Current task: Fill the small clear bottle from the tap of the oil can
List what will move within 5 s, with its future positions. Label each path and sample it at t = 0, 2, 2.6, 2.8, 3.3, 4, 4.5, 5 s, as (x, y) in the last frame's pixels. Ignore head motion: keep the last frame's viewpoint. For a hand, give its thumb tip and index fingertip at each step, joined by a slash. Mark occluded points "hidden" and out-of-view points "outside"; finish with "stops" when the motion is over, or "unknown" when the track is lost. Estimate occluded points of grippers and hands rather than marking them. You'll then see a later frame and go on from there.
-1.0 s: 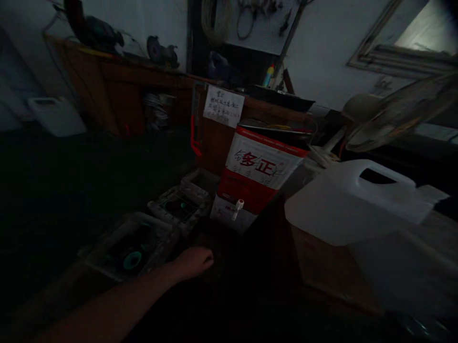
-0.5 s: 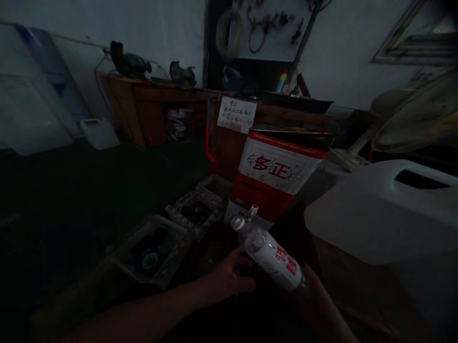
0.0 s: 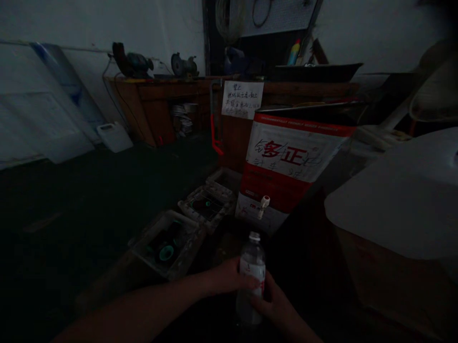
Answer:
small clear plastic bottle: (251, 277) (258, 237) (265, 235) (269, 233) (276, 233) stops
left hand: (259, 287)/(258, 272) (252, 249)/(248, 246) (258, 241)/(256, 244) (279, 213)/(278, 210) (291, 209)/(291, 208) (303, 207)/(296, 203) (303, 206)/(295, 202) (303, 206)/(300, 198)
right hand: (251, 297)/(251, 271) (252, 239)/(261, 236) (261, 239)/(268, 233) (265, 240)/(272, 232) (273, 242)/(279, 232) stops

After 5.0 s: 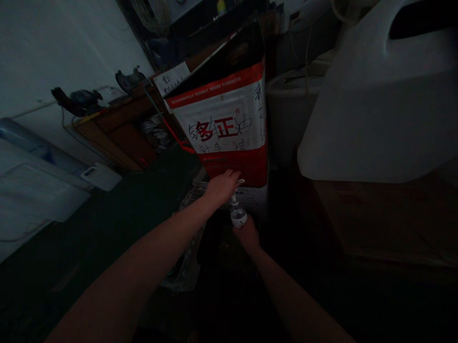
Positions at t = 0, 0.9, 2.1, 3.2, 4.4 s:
small clear plastic bottle: (239, 217) (235, 223) (241, 222) (243, 224) (213, 242)
left hand: (240, 184)/(239, 175) (195, 242)/(200, 236) (211, 243)/(213, 239) unknown
right hand: (236, 228)/(243, 215) (231, 231)/(239, 219) (237, 234)/(246, 222) (240, 236)/(248, 224) (217, 255)/(219, 239)

